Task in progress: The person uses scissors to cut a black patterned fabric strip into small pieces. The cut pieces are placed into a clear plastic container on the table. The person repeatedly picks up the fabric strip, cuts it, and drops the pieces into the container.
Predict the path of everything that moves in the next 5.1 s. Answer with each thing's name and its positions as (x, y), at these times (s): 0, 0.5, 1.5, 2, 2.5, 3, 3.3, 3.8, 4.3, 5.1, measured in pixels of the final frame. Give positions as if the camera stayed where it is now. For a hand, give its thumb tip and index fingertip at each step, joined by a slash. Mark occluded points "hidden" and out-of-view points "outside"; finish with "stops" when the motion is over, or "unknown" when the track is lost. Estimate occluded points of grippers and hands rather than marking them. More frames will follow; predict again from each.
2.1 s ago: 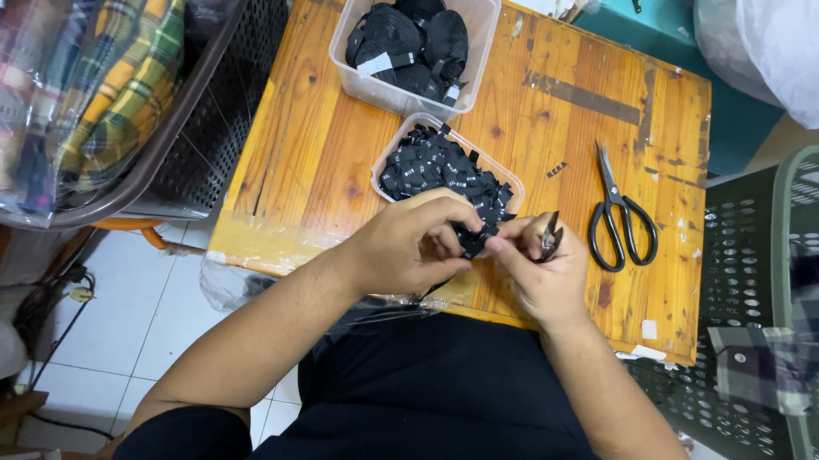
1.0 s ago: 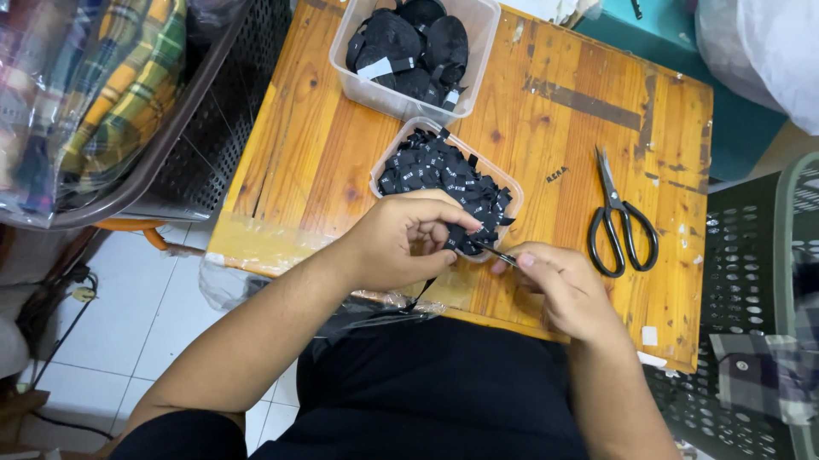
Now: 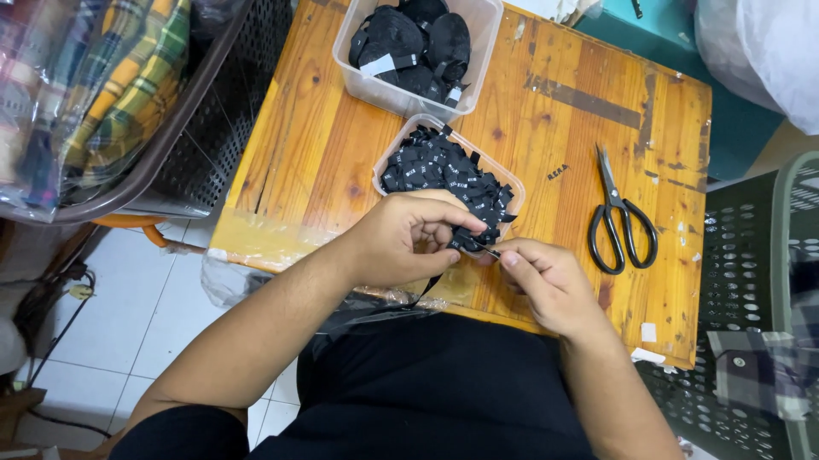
small black thread snips: (495, 254) (495, 254) (492, 251) (518, 247) (530, 242) (544, 226) (503, 243) (500, 245) (489, 250) (488, 249)
left hand: (456, 252)/(482, 226) (456, 253)/(482, 227) (453, 256)/(486, 219) (464, 253)/(484, 184) (468, 261)/(490, 201) (463, 262)/(484, 237) (457, 245)/(474, 204) (454, 240)/(477, 209) (453, 242)/(480, 210) (453, 247)/(483, 212)
right hand: (507, 256)/(479, 264) (508, 255)/(483, 265) (503, 251)/(483, 266) (500, 248)/(495, 247) (477, 250)/(515, 261) (495, 239)/(530, 249) (521, 244)/(495, 269) (516, 248)/(483, 250) (503, 252)/(476, 258) (502, 250)/(476, 256)

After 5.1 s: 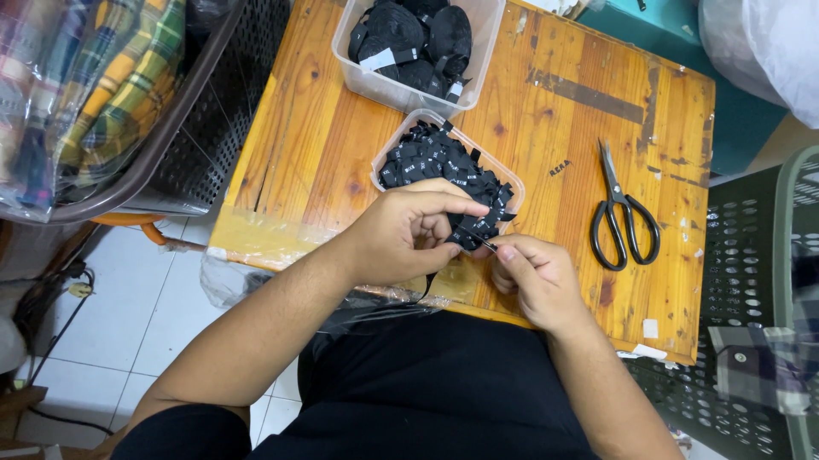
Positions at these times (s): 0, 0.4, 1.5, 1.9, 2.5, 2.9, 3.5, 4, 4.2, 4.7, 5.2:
small black thread snips: (490, 247) (490, 247) (517, 237) (518, 234) (513, 236) (509, 237) (507, 236) stops
black patterned fabric strip: (461, 236) (461, 237) (460, 239) (463, 241) (441, 270) (440, 271) (459, 242) (457, 229) stops
left hand: (455, 245)/(486, 209) (456, 244)/(487, 208) (457, 247)/(481, 189) (467, 249)/(475, 217) (470, 251)/(476, 242) (467, 254)/(479, 236) (469, 249)/(476, 239) (456, 237)/(482, 209) stops
right hand: (505, 247)/(478, 253) (504, 249)/(477, 252) (535, 242)/(497, 242) (535, 242)/(502, 245) (525, 245)/(498, 250) (521, 246)/(495, 252) (518, 243)/(494, 249) stops

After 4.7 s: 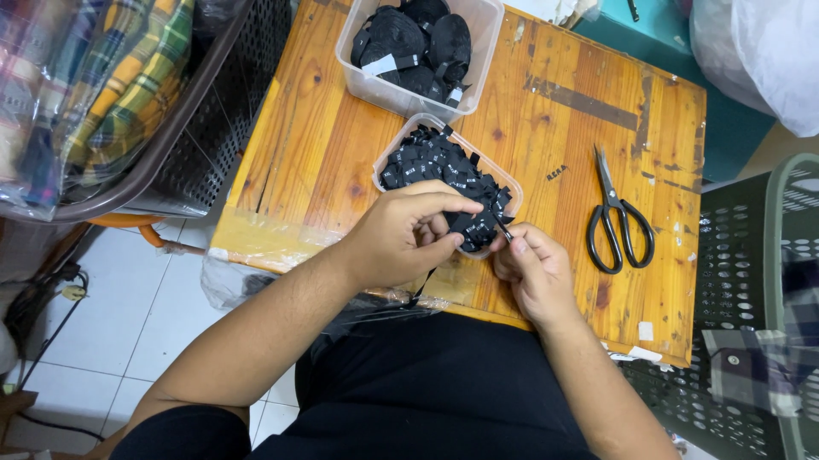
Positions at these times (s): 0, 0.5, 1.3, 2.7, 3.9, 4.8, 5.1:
small black thread snips: (504, 231) (506, 233) (505, 233) (531, 233) (500, 248) (493, 247) (490, 247)
left hand: (453, 233)/(477, 207) (457, 233)/(478, 211) (458, 235)/(479, 213) (452, 226)/(474, 199) (459, 241)/(484, 211) (462, 251)/(486, 212) (461, 255)/(488, 214)
right hand: (516, 240)/(491, 246) (517, 239)/(492, 245) (515, 238)/(490, 244) (551, 232)/(513, 238) (517, 248)/(492, 253) (507, 251)/(487, 251) (506, 250)/(485, 252)

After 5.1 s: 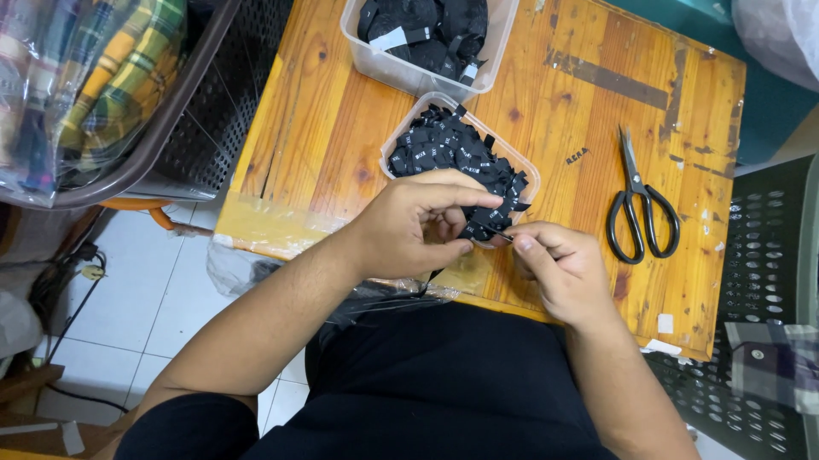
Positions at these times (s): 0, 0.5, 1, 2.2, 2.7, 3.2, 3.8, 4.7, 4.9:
small black thread snips: (504, 236) (504, 235) (499, 232) (585, 214) (565, 231) (520, 243) (510, 238) (505, 236) (503, 236)
black patterned fabric strip: (470, 231) (469, 233) (470, 235) (485, 242) (467, 236) stops
left hand: (473, 246)/(503, 203) (471, 244)/(501, 200) (472, 244)/(502, 201) (484, 262)/(483, 239) (470, 255)/(490, 211) (472, 252)/(492, 208) stops
right hand: (522, 240)/(499, 242) (520, 240)/(497, 243) (513, 233)/(494, 237) (507, 225)/(559, 240) (583, 224)/(551, 257) (543, 248)/(513, 263) (528, 241)/(501, 256) (521, 239)/(496, 249) (522, 238)/(494, 250)

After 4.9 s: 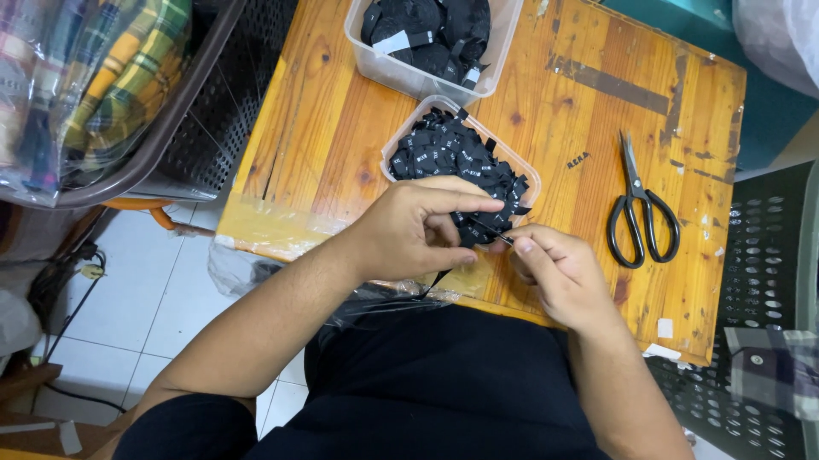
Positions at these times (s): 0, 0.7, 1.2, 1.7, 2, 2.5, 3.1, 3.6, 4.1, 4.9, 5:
small black thread snips: (504, 239) (510, 239) (509, 240) (506, 238) (512, 235) (550, 231) (579, 215) (553, 230) (515, 241) (509, 238) (509, 238)
black patterned fabric strip: (467, 238) (467, 235) (466, 237) (466, 238) (466, 236) (471, 235) (490, 241) (472, 236) (468, 237) stops
left hand: (473, 257)/(498, 209) (472, 251)/(497, 202) (474, 256)/(499, 204) (472, 255)/(500, 206) (467, 250)/(497, 184) (480, 242)/(498, 184) (486, 268)/(486, 248) (475, 246)/(493, 206) (466, 251)/(489, 207) (467, 258)/(498, 215) (468, 258)/(499, 215)
right hand: (523, 241)/(495, 253) (528, 242)/(497, 252) (527, 243)/(499, 254) (522, 241)/(496, 251) (527, 237)/(500, 247) (530, 234)/(528, 227) (513, 229)/(556, 233) (578, 222)/(542, 247) (537, 241)/(506, 255) (529, 239)/(499, 250) (528, 239)/(499, 250)

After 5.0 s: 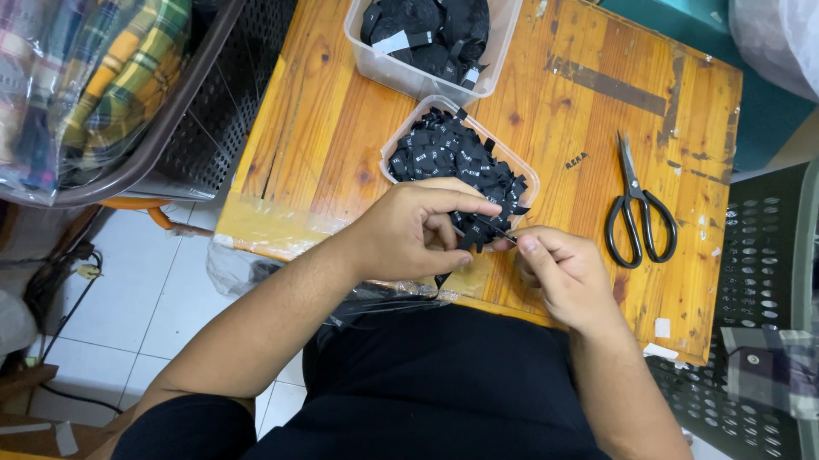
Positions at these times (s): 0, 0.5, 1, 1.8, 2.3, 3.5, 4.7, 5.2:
left hand: (467, 258)/(498, 215) (468, 258)/(500, 215) (467, 259)/(499, 217) (466, 258)/(500, 213) (468, 258)/(501, 208) (469, 256)/(501, 202) (467, 257)/(503, 203) (461, 253)/(495, 172)

